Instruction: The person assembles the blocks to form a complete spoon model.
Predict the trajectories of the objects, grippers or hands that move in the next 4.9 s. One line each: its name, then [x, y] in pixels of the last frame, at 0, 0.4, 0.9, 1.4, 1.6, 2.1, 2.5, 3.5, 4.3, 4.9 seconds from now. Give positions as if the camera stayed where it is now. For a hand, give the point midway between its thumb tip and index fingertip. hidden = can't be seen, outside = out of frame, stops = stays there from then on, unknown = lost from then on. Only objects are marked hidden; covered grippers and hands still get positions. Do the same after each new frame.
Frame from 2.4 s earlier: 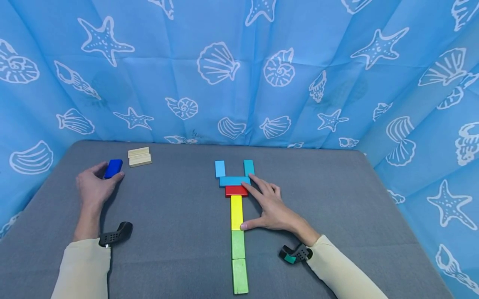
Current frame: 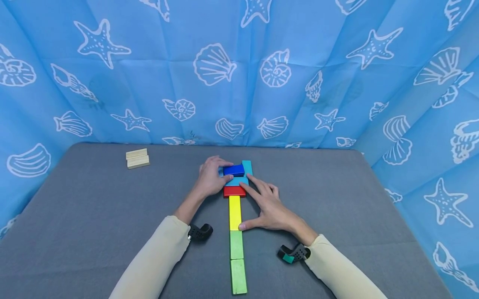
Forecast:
plain wooden block: [138, 162] [138, 162] [138, 162] [138, 162] [138, 162] [138, 161] [139, 161] [146, 162] [188, 158] [228, 160]
left hand: [237, 170] [237, 170] [237, 171] [220, 165] [207, 161] [168, 154] [146, 158] [146, 164] [189, 160] [229, 160]

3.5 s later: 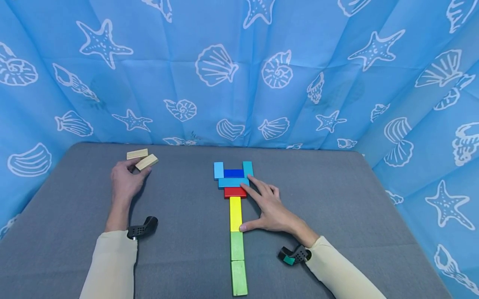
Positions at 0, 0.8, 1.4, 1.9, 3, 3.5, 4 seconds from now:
plain wooden block: [147, 162] [189, 158] [229, 161] [233, 164] stops
left hand: [147, 165] [189, 161] [230, 161] [236, 163] [193, 153] [146, 149] [139, 154]

